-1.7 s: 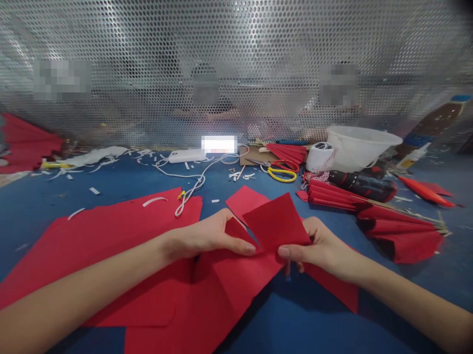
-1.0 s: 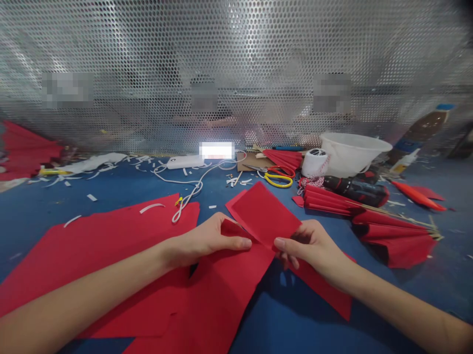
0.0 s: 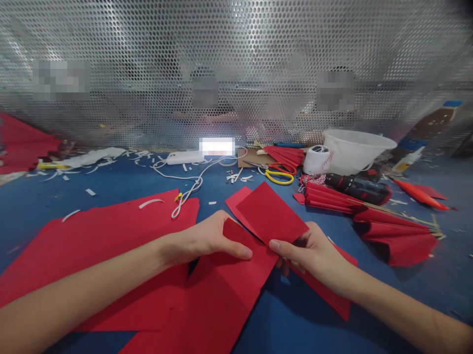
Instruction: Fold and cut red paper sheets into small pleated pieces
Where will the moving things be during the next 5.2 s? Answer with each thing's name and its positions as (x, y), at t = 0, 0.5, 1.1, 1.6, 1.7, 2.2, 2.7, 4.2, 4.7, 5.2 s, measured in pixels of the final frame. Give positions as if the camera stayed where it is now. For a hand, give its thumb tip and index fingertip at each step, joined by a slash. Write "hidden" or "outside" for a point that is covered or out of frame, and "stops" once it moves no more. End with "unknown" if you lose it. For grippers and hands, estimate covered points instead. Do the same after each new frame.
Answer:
long red paper sheet: (214, 298) (214, 298) (219, 297) (218, 281) (193, 223) (140, 232) stops
small red paper piece: (271, 216) (267, 226) (270, 215) (278, 204) (273, 202) (265, 218) (263, 243) (261, 239) (263, 241) (263, 244)
left hand: (256, 259)/(266, 236) (252, 254)/(251, 244) (255, 254)/(254, 246) (249, 226)/(246, 223) (217, 176)/(216, 175) (157, 143)/(159, 139) (265, 232)/(269, 223) (263, 235)/(263, 234) (262, 235)/(263, 238) (265, 238)/(264, 244)
right hand: (268, 243)/(280, 266) (270, 244)/(278, 266) (268, 237)/(277, 257) (281, 217)/(294, 247) (280, 219)/(298, 248) (282, 247)/(284, 250) (268, 237)/(265, 235) (266, 232)/(265, 225) stops

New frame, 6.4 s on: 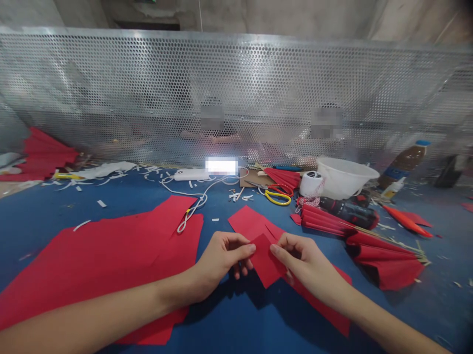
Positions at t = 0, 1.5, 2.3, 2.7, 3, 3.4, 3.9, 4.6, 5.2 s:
small red paper piece: (265, 260) (264, 254) (272, 264) (267, 257) (266, 270) (260, 283) (258, 271) (264, 272) (264, 278)
left hand: (260, 248)/(255, 260) (256, 240)/(257, 244) (263, 251)/(261, 259) (257, 244)/(257, 250) (259, 254)/(255, 257) (260, 255)/(259, 267) (257, 242)/(257, 255) (263, 254)/(260, 264) (263, 255)/(259, 268)
right hand: (269, 244)/(279, 261) (266, 252)/(279, 272) (270, 244)/(270, 258) (271, 243)/(269, 257) (268, 249)/(274, 266) (262, 264)/(276, 279) (266, 254)/(284, 273) (269, 255)/(272, 270) (264, 257)/(280, 276)

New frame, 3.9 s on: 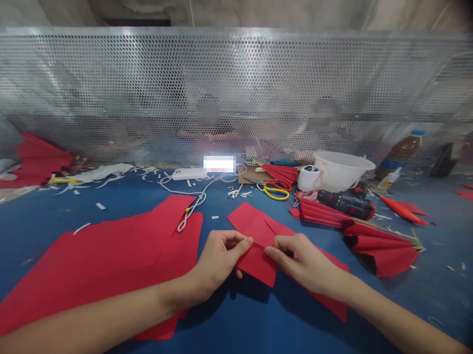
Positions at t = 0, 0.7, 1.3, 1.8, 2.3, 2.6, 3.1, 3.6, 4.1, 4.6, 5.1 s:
small red paper piece: (258, 265) (264, 266) (264, 272) (263, 242) (271, 257) (271, 253) (269, 251) (266, 251) (271, 257) (272, 261) (269, 269)
left hand: (256, 237)/(256, 249) (262, 248)/(260, 258) (262, 249)/(259, 262) (260, 241)/(255, 257) (263, 250)/(251, 265) (263, 250)/(263, 252) (263, 250)/(259, 249) (261, 248)/(258, 247) (262, 251)/(259, 255) (264, 257)/(259, 259) (266, 257)/(261, 264)
right hand: (265, 248)/(284, 265) (268, 249)/(272, 263) (264, 251)/(280, 269) (272, 236)/(270, 241) (270, 240)/(266, 230) (272, 239)/(272, 218) (261, 256)/(259, 243) (262, 248)/(259, 256) (265, 243)/(262, 254) (264, 244)/(263, 257) (263, 250)/(263, 264)

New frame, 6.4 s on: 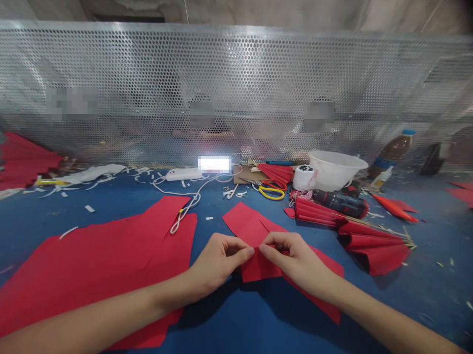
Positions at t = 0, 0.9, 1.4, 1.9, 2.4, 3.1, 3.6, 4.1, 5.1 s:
small red paper piece: (259, 265) (258, 272) (258, 278) (252, 262) (253, 259) (257, 281) (261, 243) (259, 251) (257, 265)
left hand: (258, 250)/(258, 262) (256, 254)/(256, 268) (258, 253)/(253, 261) (255, 241)/(248, 252) (250, 239)/(246, 248) (254, 259)/(253, 272) (253, 241)/(253, 253) (251, 249)/(257, 237) (257, 248)/(254, 257)
right hand: (260, 245)/(263, 261) (257, 250)/(264, 266) (257, 254)/(263, 270) (259, 246)/(266, 260) (262, 244)/(269, 258) (256, 264)/(268, 276) (268, 225)/(263, 243) (263, 244)/(259, 233) (260, 261)/(256, 255)

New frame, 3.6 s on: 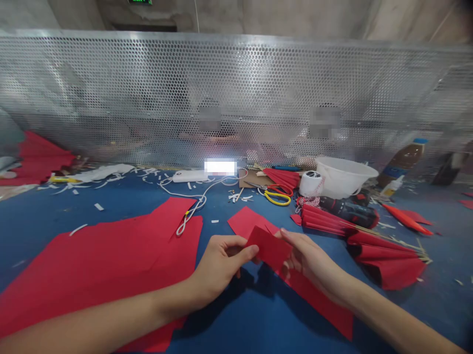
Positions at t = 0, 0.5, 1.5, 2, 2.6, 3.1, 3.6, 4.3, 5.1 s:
small red paper piece: (268, 249) (266, 257) (264, 271) (259, 269) (254, 289) (257, 283) (250, 254) (238, 246) (251, 240)
left hand: (260, 246)/(260, 259) (258, 254)/(263, 243) (265, 254)/(261, 263) (257, 244)/(256, 257) (256, 261)/(253, 271) (256, 269)/(258, 278) (245, 232)/(244, 244) (239, 220)/(236, 234) (256, 239)/(253, 251)
right hand: (277, 231)/(270, 249) (271, 250)/(266, 239) (268, 267)/(263, 262) (264, 258)/(277, 277) (225, 182)/(225, 175) (219, 182)/(222, 176) (222, 198)/(221, 200) (242, 237)/(253, 254) (258, 232)/(259, 250)

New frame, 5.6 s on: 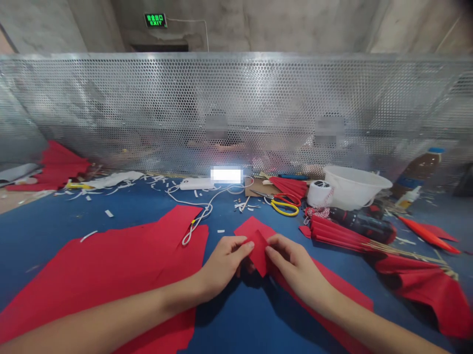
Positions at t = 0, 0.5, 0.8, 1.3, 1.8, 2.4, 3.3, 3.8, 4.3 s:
small red paper piece: (259, 253) (256, 267) (263, 270) (257, 252) (263, 282) (248, 253) (257, 258) (260, 252) (259, 261)
left hand: (257, 243)/(256, 261) (266, 258)/(246, 275) (265, 255)/(254, 269) (259, 249)/(253, 244) (264, 256)/(259, 265) (239, 228)/(239, 240) (251, 234)/(247, 250) (247, 229)/(247, 249) (254, 251)/(258, 252)
right hand: (266, 246)/(264, 252) (259, 271)/(253, 249) (276, 253)/(274, 252) (265, 253)/(263, 257) (260, 259)/(267, 275) (259, 252)/(266, 270) (259, 278)/(252, 251) (267, 255)/(263, 262) (260, 260)/(260, 269)

